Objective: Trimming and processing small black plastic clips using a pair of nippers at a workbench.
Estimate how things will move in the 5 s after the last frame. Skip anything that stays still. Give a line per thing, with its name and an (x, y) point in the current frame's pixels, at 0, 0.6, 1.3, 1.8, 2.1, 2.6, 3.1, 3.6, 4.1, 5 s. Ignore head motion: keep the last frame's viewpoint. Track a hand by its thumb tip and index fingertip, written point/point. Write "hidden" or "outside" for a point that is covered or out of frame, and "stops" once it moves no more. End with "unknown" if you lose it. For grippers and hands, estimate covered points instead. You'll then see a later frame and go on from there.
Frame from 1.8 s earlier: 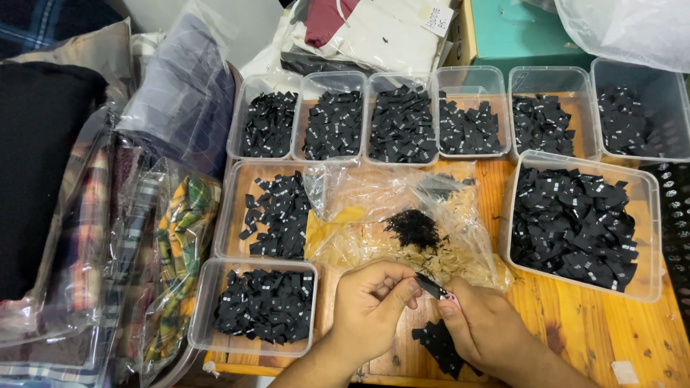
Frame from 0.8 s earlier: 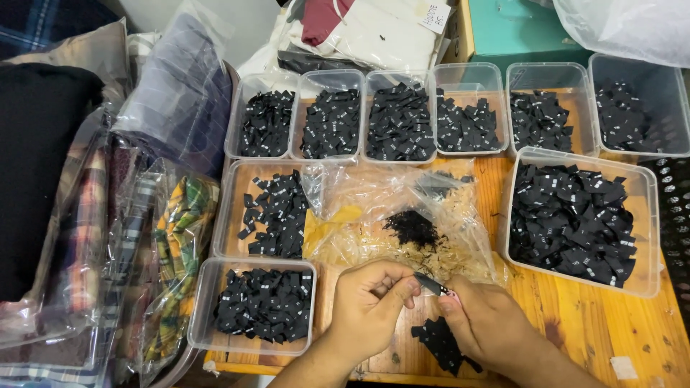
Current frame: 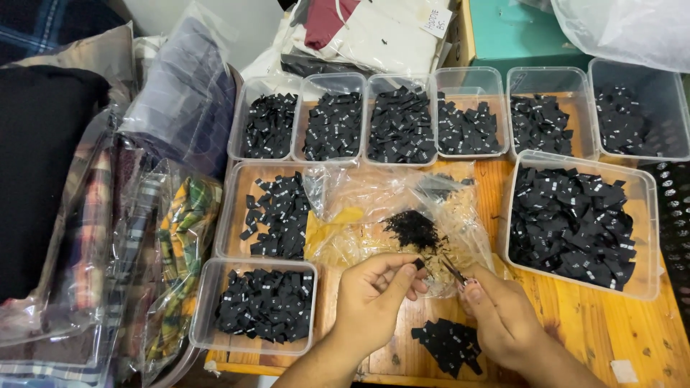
pink-handled thread nippers: (461, 279) (441, 284) (443, 286) (451, 280) (464, 278) (472, 290) (471, 287) (467, 292) (472, 282) (475, 285)
small black label piece: (418, 264) (417, 268) (416, 270) (419, 270) (416, 267) (410, 268) (286, 227) hidden hidden hidden
left hand: (413, 270)/(420, 259) (412, 272)/(416, 269) (413, 276)/(416, 273) (414, 274)/(419, 269) (398, 267)/(419, 259) (397, 276)/(411, 256) (324, 207)/(329, 210) (298, 148)/(301, 143) (409, 339)/(428, 326) (448, 338)/(452, 335)
right hand: (471, 286)/(466, 306) (447, 295)/(454, 307) (445, 297)/(453, 306) (458, 289)/(455, 304) (474, 286)/(465, 310) (481, 296)/(466, 314) (478, 293)/(461, 304) (474, 299)/(458, 309) (483, 295)/(456, 299) (484, 297)/(458, 300)

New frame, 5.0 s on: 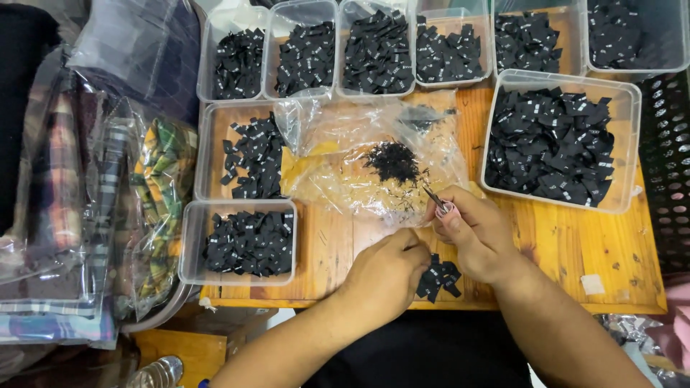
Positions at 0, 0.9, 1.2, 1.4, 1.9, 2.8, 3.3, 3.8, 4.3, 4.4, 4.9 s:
small black label piece: hidden hidden hidden hidden hidden (395, 204) (393, 206) (392, 227) (398, 222) (397, 222) (406, 221)
left hand: (422, 262)/(426, 261) (418, 263)/(417, 260) (415, 269)/(421, 255) (409, 266)/(421, 251) (407, 264)/(422, 263) (395, 244)/(405, 214) (402, 246)/(399, 209) (398, 228)/(400, 222) (402, 228)/(397, 213) (407, 228)/(406, 210) (407, 226)/(408, 226)
right hand: (447, 214)/(426, 222) (448, 217)/(427, 222) (448, 218)/(426, 224) (447, 216)/(427, 224) (452, 221)/(427, 222) (418, 222)/(418, 219) (417, 226)/(421, 231) (413, 228)/(411, 227) (416, 224)/(416, 226) (415, 224)/(416, 227) (420, 221)/(419, 225)

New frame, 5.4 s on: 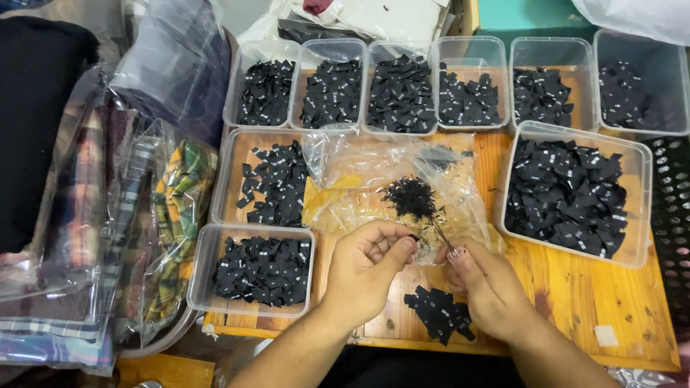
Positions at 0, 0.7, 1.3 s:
pink-handled thread nippers: (452, 249) (438, 261) (438, 260)
right hand: (461, 254)/(439, 265) (442, 267)/(437, 274) (442, 265)/(438, 276)

